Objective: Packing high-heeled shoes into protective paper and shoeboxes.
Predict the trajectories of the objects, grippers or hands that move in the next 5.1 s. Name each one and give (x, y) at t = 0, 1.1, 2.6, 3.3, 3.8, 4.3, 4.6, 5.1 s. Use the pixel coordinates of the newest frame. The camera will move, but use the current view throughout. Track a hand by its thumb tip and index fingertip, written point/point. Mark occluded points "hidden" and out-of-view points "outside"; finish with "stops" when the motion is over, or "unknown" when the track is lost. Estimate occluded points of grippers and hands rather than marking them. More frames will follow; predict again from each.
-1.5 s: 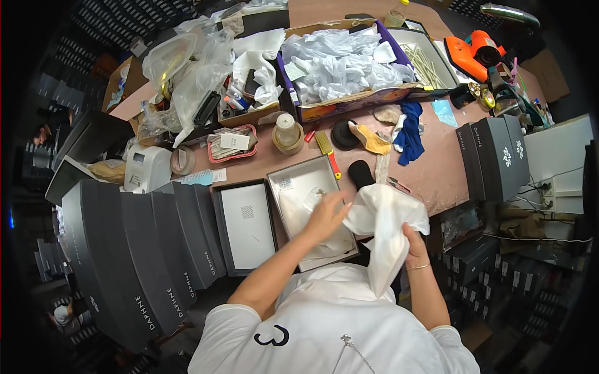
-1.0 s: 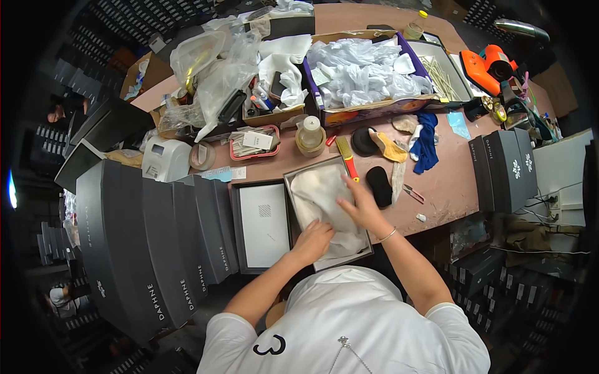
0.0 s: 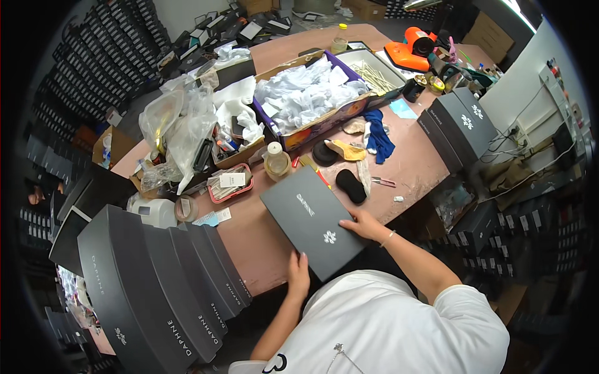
grey shoebox base: (318, 230) (478, 116) hidden hidden hidden hidden hidden hidden
grey Daphne shoebox lid: (314, 221) (485, 106) hidden hidden hidden hidden hidden hidden
grey Daphne shoebox lid: (114, 285) (114, 285) (315, 230) (247, 265) (247, 259) stops
grey shoebox base: hidden hidden (322, 238) (312, 225) stops
left hand: (302, 254)/(298, 245) (408, 231)/(396, 216) (298, 255)/(303, 254) (247, 274)/(223, 255) (310, 247)/(306, 238) (296, 256)/(291, 250) (316, 243)/(312, 237) (332, 260)/(327, 250)
right hand: (339, 223)/(340, 214) (482, 128)/(488, 110) (348, 235)/(343, 222) (336, 240)/(331, 218) (321, 222)/(314, 215) (350, 231)/(349, 230) (402, 237)/(397, 218) (322, 214)/(317, 205)

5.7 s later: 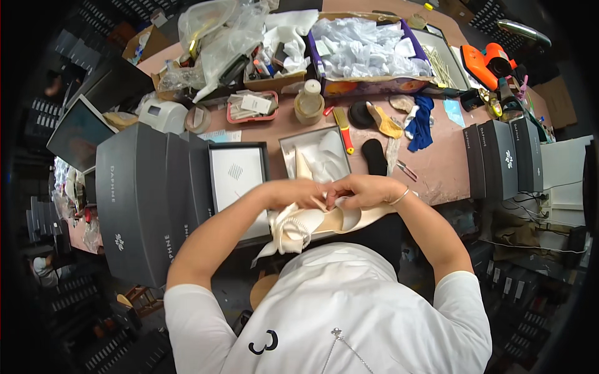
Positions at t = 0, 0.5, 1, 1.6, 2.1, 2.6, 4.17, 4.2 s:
cream high-heeled shoe: (332, 221) (305, 210) (289, 205) (297, 196) (295, 201) (299, 209) (289, 215) (289, 216)
left hand: (325, 194)/(329, 198) (309, 223)/(311, 207) (293, 200)/(288, 190) (289, 194)/(292, 185) (285, 200)/(298, 195) (283, 204)/(305, 201) (274, 206)/(300, 205) (274, 206)/(300, 205)
right hand: (345, 206)/(333, 205) (315, 209)/(310, 199) (317, 204)/(319, 189) (306, 232)/(307, 216) (305, 222)/(302, 214) (315, 224)/(306, 216) (331, 162)/(329, 159) (332, 173)/(330, 170)

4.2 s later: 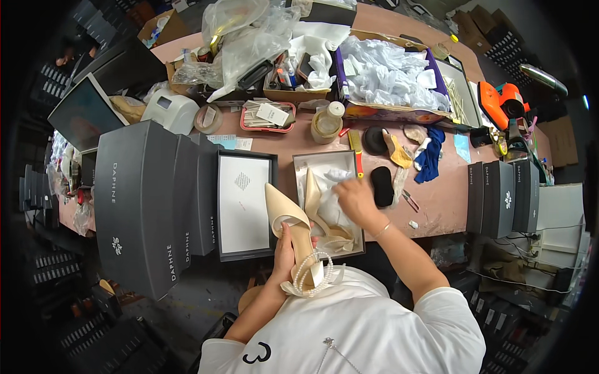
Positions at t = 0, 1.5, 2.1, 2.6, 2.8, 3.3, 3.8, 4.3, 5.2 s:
cream high-heeled shoe: (295, 234) (316, 234) (274, 217) (270, 200) stops
cream high-heeled shoe: (315, 206) hidden (318, 214) (307, 209) (312, 216) (295, 225) (303, 225) (288, 234) (325, 224)
crumpled paper stuffing wad: (335, 180) (311, 237) (274, 207) hidden hidden hidden hidden hidden hidden
crumpled paper stuffing wad: hidden hidden hidden (307, 199) (312, 209) (309, 184) (312, 188) (316, 192) (320, 197)
left hand: (281, 222)/(306, 224) (304, 225)/(318, 225) (275, 207)/(278, 206) (306, 212)/(311, 207) (297, 215)/(314, 209) (287, 222)/(299, 222) (289, 219)/(310, 221) (273, 231)/(294, 233) (313, 222)/(327, 226)
right hand: (341, 195)/(339, 192) (320, 230)/(319, 223) (315, 231)/(318, 204) (320, 255)/(323, 243) (314, 221)/(313, 203) (336, 205)/(337, 180) (315, 220)/(307, 204) (315, 201)/(314, 180) (323, 212)/(334, 177)

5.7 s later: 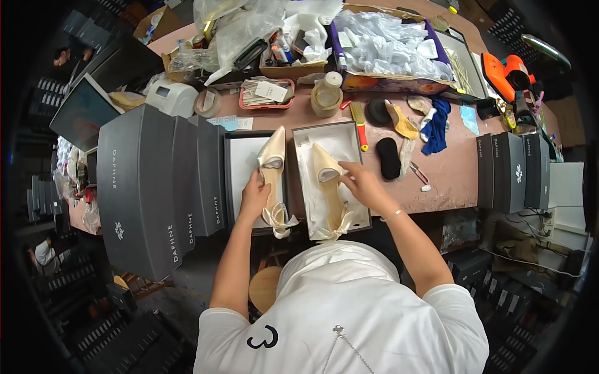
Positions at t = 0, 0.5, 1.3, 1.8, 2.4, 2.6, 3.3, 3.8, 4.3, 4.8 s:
cream high-heeled shoe: (273, 178) (267, 187) (264, 195) (261, 196) (261, 198) (261, 198) (256, 199) (264, 196) stops
crumpled paper stuffing wad: (272, 163) (254, 195) stops
left hand: (271, 184)/(264, 169) (275, 190)/(275, 183) (278, 219)/(272, 219) (266, 213)/(269, 213) (289, 228)/(280, 224) (296, 227)/(289, 223) (269, 220)/(266, 221) (248, 219)/(254, 226) (254, 211)/(265, 220) (248, 205)/(259, 205)
right hand: (340, 181)/(340, 163) (302, 241)/(303, 222) (296, 224)/(297, 219) (294, 201)/(293, 205) (299, 192)/(300, 196) (299, 192)/(299, 196) (279, 227)/(277, 209) (283, 234)/(284, 229) (278, 232)/(279, 223) (306, 216)/(303, 205)

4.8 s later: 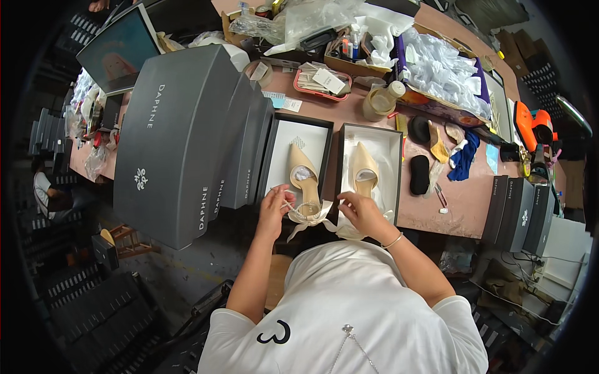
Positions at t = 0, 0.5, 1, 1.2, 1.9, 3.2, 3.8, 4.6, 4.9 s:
left hand: (278, 187)/(288, 190) (296, 178)/(303, 176) (299, 182)/(304, 181) (306, 184)/(312, 182) (309, 195)/(314, 194) (317, 206)/(322, 208) (308, 205)/(317, 195) (312, 209)/(323, 214) (312, 211)/(321, 217)
right hand: (337, 211)/(336, 199) (307, 202)/(310, 210) (316, 189)/(316, 184) (315, 187)/(314, 180) (318, 199)/(316, 188) (321, 214)/(326, 207) (322, 207)/(330, 201) (318, 216)/(321, 212) (319, 217)/(321, 213)

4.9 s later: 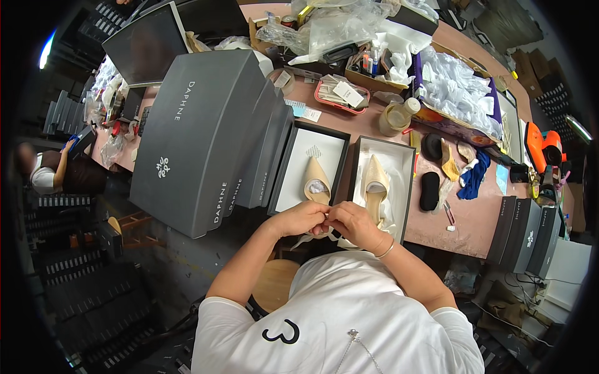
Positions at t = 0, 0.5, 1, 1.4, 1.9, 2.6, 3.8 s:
left hand: (324, 218)/(332, 224) (321, 216)/(335, 215) (322, 218)/(337, 219) (322, 219)/(341, 214) (325, 216)/(341, 212) (321, 208)/(333, 202) (385, 241)/(389, 232)
right hand: (330, 223)/(332, 220) (330, 224)/(336, 218) (328, 225)/(332, 220) (329, 227)/(330, 221) (331, 227)/(330, 224) (337, 219)/(338, 211) (409, 248)/(414, 229)

